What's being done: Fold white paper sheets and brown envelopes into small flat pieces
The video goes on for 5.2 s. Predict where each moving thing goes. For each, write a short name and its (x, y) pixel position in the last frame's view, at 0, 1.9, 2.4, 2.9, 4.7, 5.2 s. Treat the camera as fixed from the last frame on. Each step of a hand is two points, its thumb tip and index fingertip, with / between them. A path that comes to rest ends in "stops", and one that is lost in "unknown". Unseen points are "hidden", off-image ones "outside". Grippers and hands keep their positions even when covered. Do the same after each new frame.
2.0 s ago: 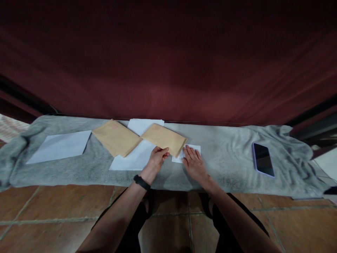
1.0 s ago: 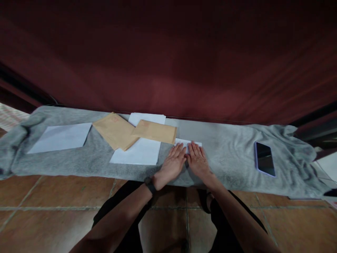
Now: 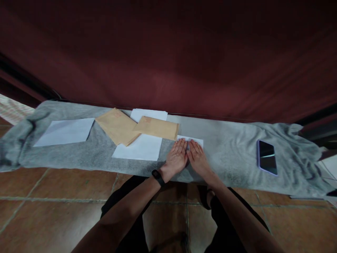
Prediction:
small brown envelope: (157, 128) (169, 136) (168, 143) (170, 143) (176, 148) (176, 149)
folded white paper: (189, 145) (198, 141) stops
left hand: (186, 154)/(187, 142) (188, 157)/(187, 135) (182, 159)/(184, 132) (183, 158)/(187, 134) (183, 163)/(193, 142) (180, 161)/(193, 145)

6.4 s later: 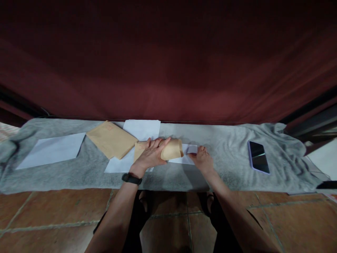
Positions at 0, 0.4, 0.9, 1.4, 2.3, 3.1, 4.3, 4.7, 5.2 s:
small brown envelope: (159, 150) (159, 150) (158, 150) (157, 150) (159, 148) (160, 146) (170, 150) stops
folded white paper: (185, 154) (186, 155) (184, 155) (190, 151) (196, 145) (200, 145) (198, 148) (198, 146) (199, 145)
left hand: (165, 161)/(169, 138) (165, 161)/(170, 139) (166, 160)/(171, 140) (166, 160)/(169, 138) (166, 158)/(168, 134) (168, 156)/(170, 133) (177, 162)/(179, 137) (178, 162)/(181, 138) (179, 162)/(182, 138)
right hand: (190, 154)/(196, 150) (192, 153)/(198, 150) (191, 153)/(195, 152) (199, 147)/(200, 148) (206, 143)/(207, 148) (206, 145)/(204, 143) (191, 148)/(192, 152) (190, 151)/(190, 154) (190, 150)/(192, 145)

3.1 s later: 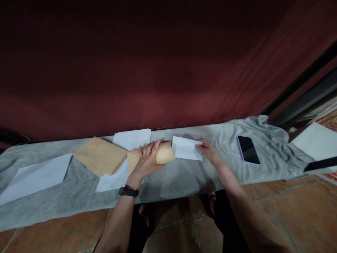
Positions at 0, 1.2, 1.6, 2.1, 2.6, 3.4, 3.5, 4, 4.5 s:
small brown envelope: (152, 155) (161, 158) (163, 158) (163, 158) (164, 158) (166, 146) (167, 145) (171, 151) (170, 153)
left hand: (161, 164)/(159, 141) (170, 168)/(169, 143) (172, 168)/(171, 144) (172, 168)/(171, 144) (173, 168)/(172, 145) (174, 158)/(172, 155) (172, 158)/(170, 154) (164, 161)/(161, 149) (165, 172)/(168, 163)
right hand: (196, 146)/(195, 145) (183, 152)/(184, 156) (183, 155)/(183, 158) (182, 155)/(184, 149) (181, 155)/(180, 155) (181, 155)/(180, 153) (182, 158)/(179, 155) (182, 163)/(180, 158) (182, 165)/(178, 159)

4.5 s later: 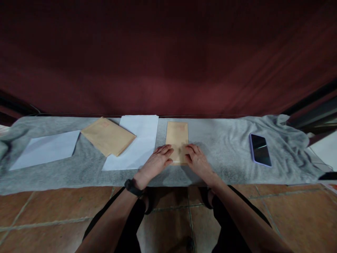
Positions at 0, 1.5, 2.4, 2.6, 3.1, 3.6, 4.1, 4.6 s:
left hand: (170, 161)/(174, 152) (184, 158)/(185, 146) (172, 160)/(180, 162) (169, 149)/(174, 151) (179, 142)/(181, 134) (188, 135)/(188, 127) (185, 154)/(189, 142) (190, 163)/(192, 151)
right hand: (188, 156)/(184, 149) (178, 137)/(178, 130) (172, 147)/(172, 136) (171, 151)/(170, 141) (172, 167)/(168, 163) (176, 161)/(177, 169) (180, 161)/(182, 169) (190, 141)/(186, 143)

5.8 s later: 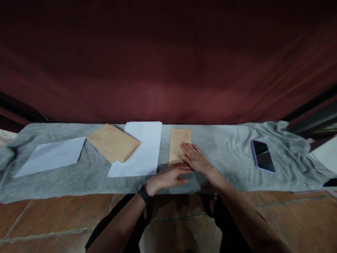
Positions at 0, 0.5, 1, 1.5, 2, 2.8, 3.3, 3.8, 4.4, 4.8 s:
small brown envelope: (181, 148) (181, 148) (181, 148) (181, 148) (181, 148) (181, 148) (183, 142) (189, 140) (184, 151) (185, 151)
left hand: (188, 183)/(195, 174) (187, 184)/(195, 174) (186, 183)/(194, 176) (180, 171)/(185, 164) (177, 169)/(183, 166) (175, 164)/(170, 146) (182, 155)/(180, 148) (185, 157)/(182, 149) (175, 162)/(175, 153) (189, 152)/(193, 145)
right hand: (183, 157)/(181, 146) (183, 149)/(182, 139) (179, 160)/(175, 150) (185, 155)/(182, 146) (185, 159)/(181, 151) (187, 166)/(182, 154) (183, 162)/(184, 146) (192, 151)/(186, 145) (183, 163)/(180, 151) (180, 177)/(174, 168)

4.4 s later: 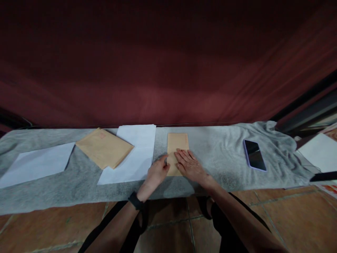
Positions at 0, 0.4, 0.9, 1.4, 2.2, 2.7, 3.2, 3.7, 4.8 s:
left hand: (169, 165)/(169, 156) (183, 154)/(187, 148) (189, 146)/(189, 137) (191, 160)/(191, 149) (196, 184)/(196, 168) (196, 199)/(197, 177) (191, 206)/(196, 183) (187, 207)/(195, 186) (177, 160)/(180, 160)
right hand: (178, 166)/(174, 154) (174, 180)/(168, 172) (175, 184)/(173, 190) (184, 178)/(180, 183) (186, 155)/(181, 152) (181, 155)/(180, 145) (180, 164)/(177, 152) (179, 169)/(174, 158) (175, 175)/(171, 163)

